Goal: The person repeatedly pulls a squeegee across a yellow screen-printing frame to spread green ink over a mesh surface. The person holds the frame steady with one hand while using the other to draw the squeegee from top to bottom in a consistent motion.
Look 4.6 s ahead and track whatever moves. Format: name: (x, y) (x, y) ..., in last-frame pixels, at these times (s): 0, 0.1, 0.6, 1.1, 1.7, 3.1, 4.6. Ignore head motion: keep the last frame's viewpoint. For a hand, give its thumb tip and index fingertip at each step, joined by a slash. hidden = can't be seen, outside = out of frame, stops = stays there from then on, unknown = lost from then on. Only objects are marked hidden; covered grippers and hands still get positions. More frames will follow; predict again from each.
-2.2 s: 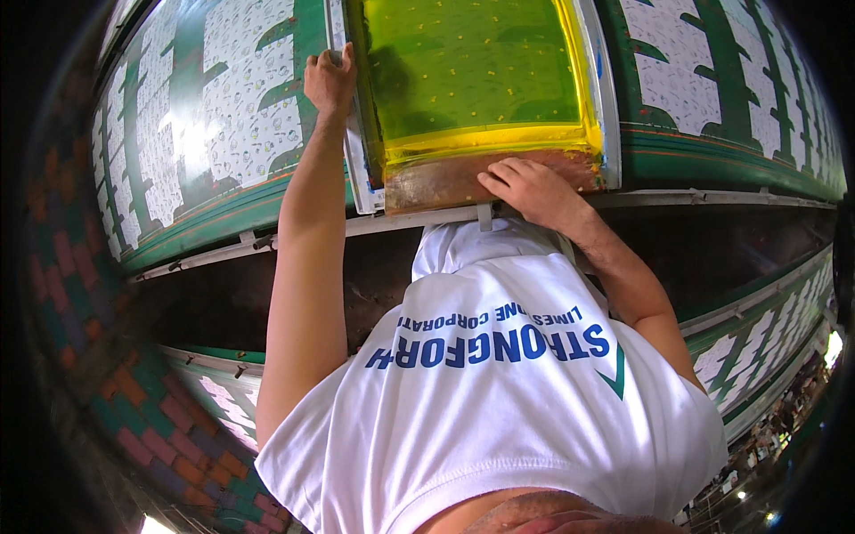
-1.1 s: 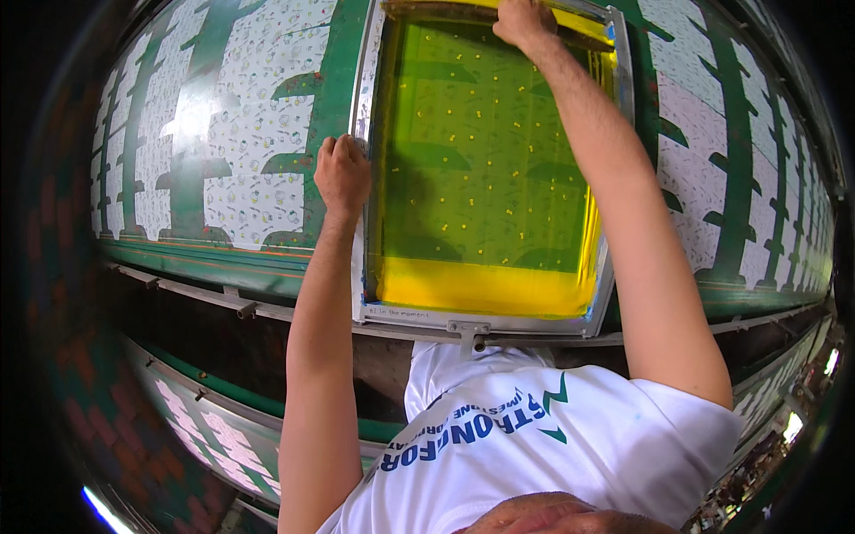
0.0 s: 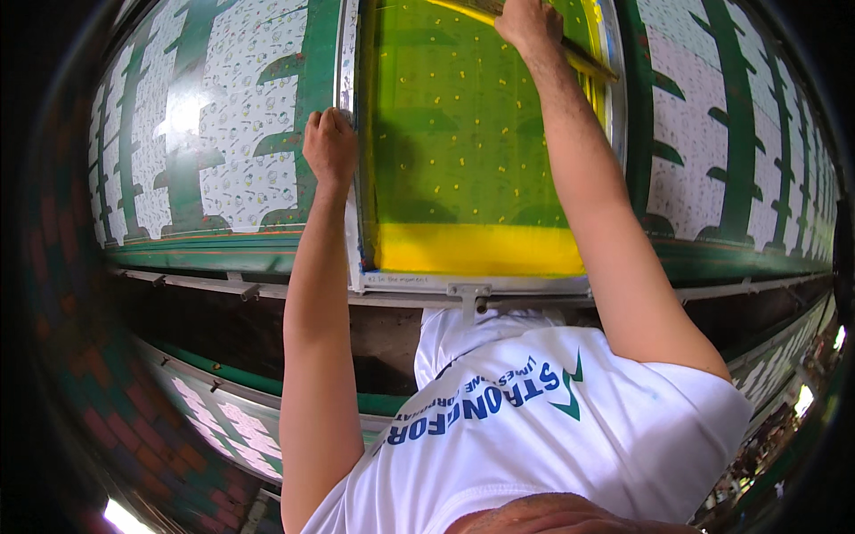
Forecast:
aluminium screen-printing frame with yellow mesh: (481, 127) (478, 126) (483, 135) (482, 131) (473, 124) (676, 158) (675, 174)
wooden squeegee: (521, 27) (519, 50) (489, 244) (484, 261) (488, 276) (665, 280) (673, 255)
left hand: (337, 111)/(338, 117) (338, 110)/(339, 117) (358, 102)/(345, 108) (361, 104)/(334, 99) (346, 107)/(327, 110) (589, 115)/(565, 104) (614, 118)/(592, 117)
right hand: (510, 17)/(513, 15) (517, 49)/(518, 47) (504, 244)/(496, 234) (496, 272)/(491, 262) (592, 222)/(607, 204) (717, 223)/(724, 216) (694, 267)/(689, 253)

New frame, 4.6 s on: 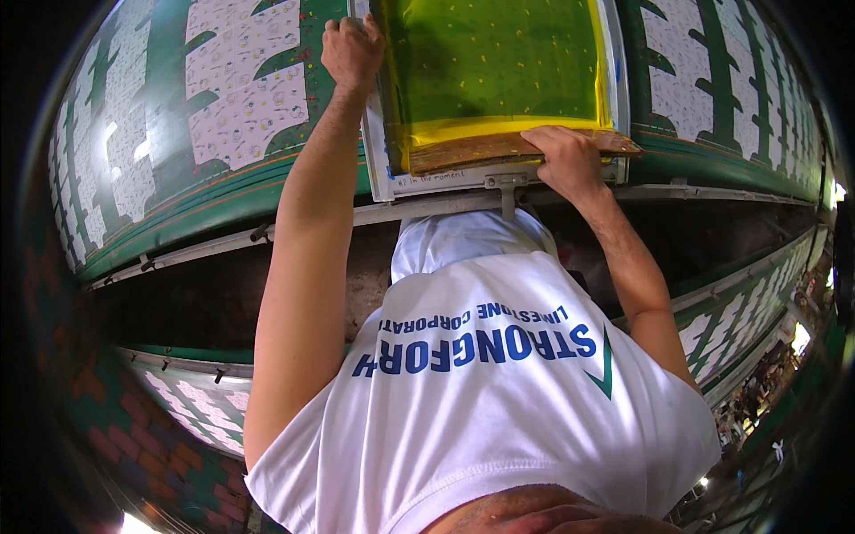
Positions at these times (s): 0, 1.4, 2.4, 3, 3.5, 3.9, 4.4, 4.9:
aluminium screen-printing frame with yellow mesh: (494, 51) (486, 35) (491, 56) (477, 46) (494, 40) (500, 31) (633, 47) (668, 66)
wooden squeegee: (521, 147) outside (513, 141) (502, 173) (509, 172) (514, 177) (644, 163) (677, 175)
left hand: (370, 19)/(355, 29) (343, 36)/(343, 37) (374, 25)/(349, 31) (358, 26)/(334, 30) (353, 29)/(329, 30) (343, 34)/(321, 34) outside (594, 30)/(572, 16)
right hand: (545, 152)/(526, 134) outside (530, 148)/(516, 135) (536, 184)/(531, 148) (595, 108)/(612, 93) (614, 110)/(628, 93) (696, 120)/(704, 111) (710, 135)/(715, 126)

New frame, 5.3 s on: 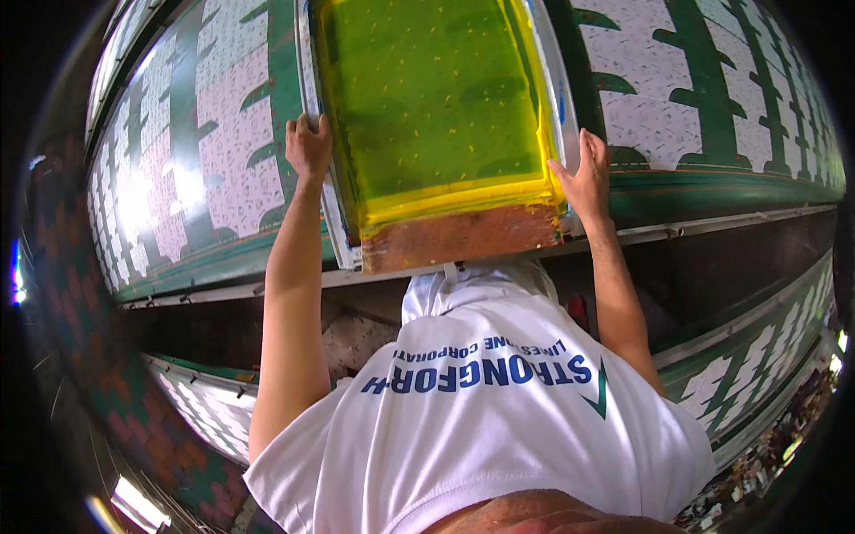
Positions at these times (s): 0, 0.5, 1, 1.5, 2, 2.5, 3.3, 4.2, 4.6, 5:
aluminium screen-printing frame with yellow mesh: (436, 96) (439, 107) (439, 109) (432, 99) (429, 96) (435, 112) (443, 116) (440, 103) (438, 100) (456, 78)
wooden squeegee: (461, 236) (459, 223) (473, 211) (445, 104) outside outside (468, 200) (460, 234) (459, 237) (474, 233)
right hand: (554, 159)/(579, 133) (482, 234)/(460, 217) (486, 216)/(471, 203) (455, 111)/(443, 99) outside outside (480, 208)/(466, 196) (585, 161)/(585, 148) (556, 152)/(575, 131) (584, 145)/(601, 120)

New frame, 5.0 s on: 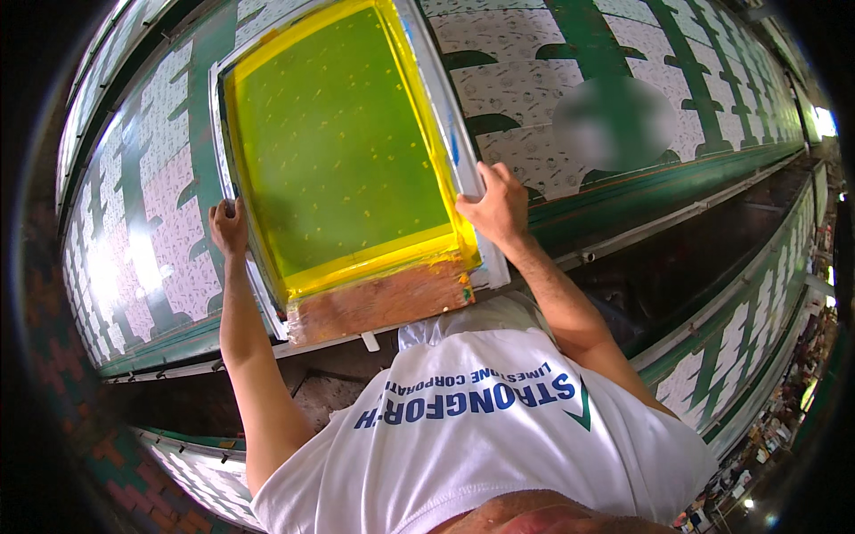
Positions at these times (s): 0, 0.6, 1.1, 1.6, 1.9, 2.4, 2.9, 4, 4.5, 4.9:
aluminium screen-printing frame with yellow mesh: (341, 158) (513, 112) (527, 113) (521, 128) (527, 127) (525, 117) (522, 118) (529, 130) (524, 133) (509, 122)
wooden squeegee: (382, 299) (552, 237) (563, 238) (564, 237) (567, 221) (535, 125) (497, 3) (568, 207) (569, 224) (579, 237)
left hand: (241, 198)/(231, 201) (393, 126)/(367, 123) (413, 132)/(388, 129) (425, 128)/(399, 127) (430, 122)/(410, 129) (416, 130)/(414, 132) (413, 133)/(407, 131) (423, 122)/(413, 130) (427, 125)/(403, 129) (414, 128)/(389, 130)
right hand: (468, 196)/(483, 165) (615, 156)/(623, 138) (619, 159)/(628, 141) (591, 245)/(578, 228) (591, 222)/(572, 205) (548, 131)/(535, 121) (490, 5)/(485, 2) (575, 202)/(562, 195) (580, 228)/(569, 219) (622, 196)/(614, 183)

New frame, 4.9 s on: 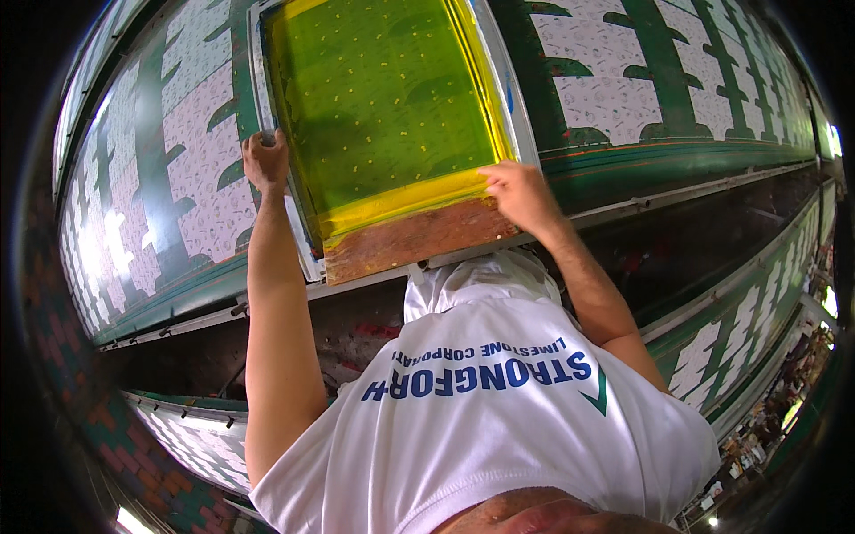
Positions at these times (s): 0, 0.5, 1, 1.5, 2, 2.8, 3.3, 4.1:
aluminium screen-printing frame with yellow mesh: (387, 107) (384, 104) (396, 90) (545, 62) (588, 67) (584, 90) (575, 92) (585, 74)
wooden squeegee: (422, 238) (423, 238) (426, 239) (583, 186) (622, 187) (609, 189) (614, 184) (576, 36)
left hand: (278, 131)/(261, 135) (276, 134)/(260, 138) (275, 133)/(261, 141) (416, 59)/(393, 62) (488, 60)/(462, 59) (481, 66)/(453, 66) (494, 61)/(467, 64) (482, 65)/(479, 70)
right hand: (492, 188)/(481, 172) (512, 148)/(531, 127) (524, 144)/(539, 119) (643, 118)/(648, 109) (665, 131)/(670, 119) (658, 126)/(667, 111) (639, 190)/(625, 174) (583, 40)/(572, 34)

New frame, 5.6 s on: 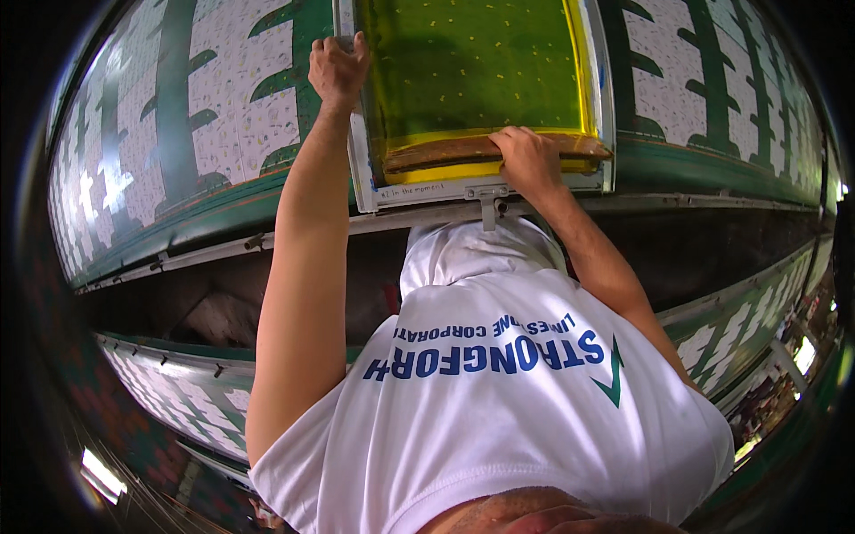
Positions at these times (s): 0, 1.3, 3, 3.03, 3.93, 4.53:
aluminium screen-printing frame with yellow mesh: (481, 60) (457, 60) (659, 79) (660, 75) (656, 72) (648, 73)
wooden squeegee: (497, 150) (491, 187) (663, 187) (664, 183) (659, 151) outside
left hand: (359, 39)/(338, 48) (341, 48)/(319, 50) (577, 40)/(552, 31) (577, 40)/(552, 31) (586, 33)/(569, 35) (574, 34)/(566, 39)
right hand: (507, 149)/(499, 146) (601, 115)/(608, 107) (705, 144)/(713, 134) (706, 144)/(715, 133) (678, 156)/(675, 140) outside

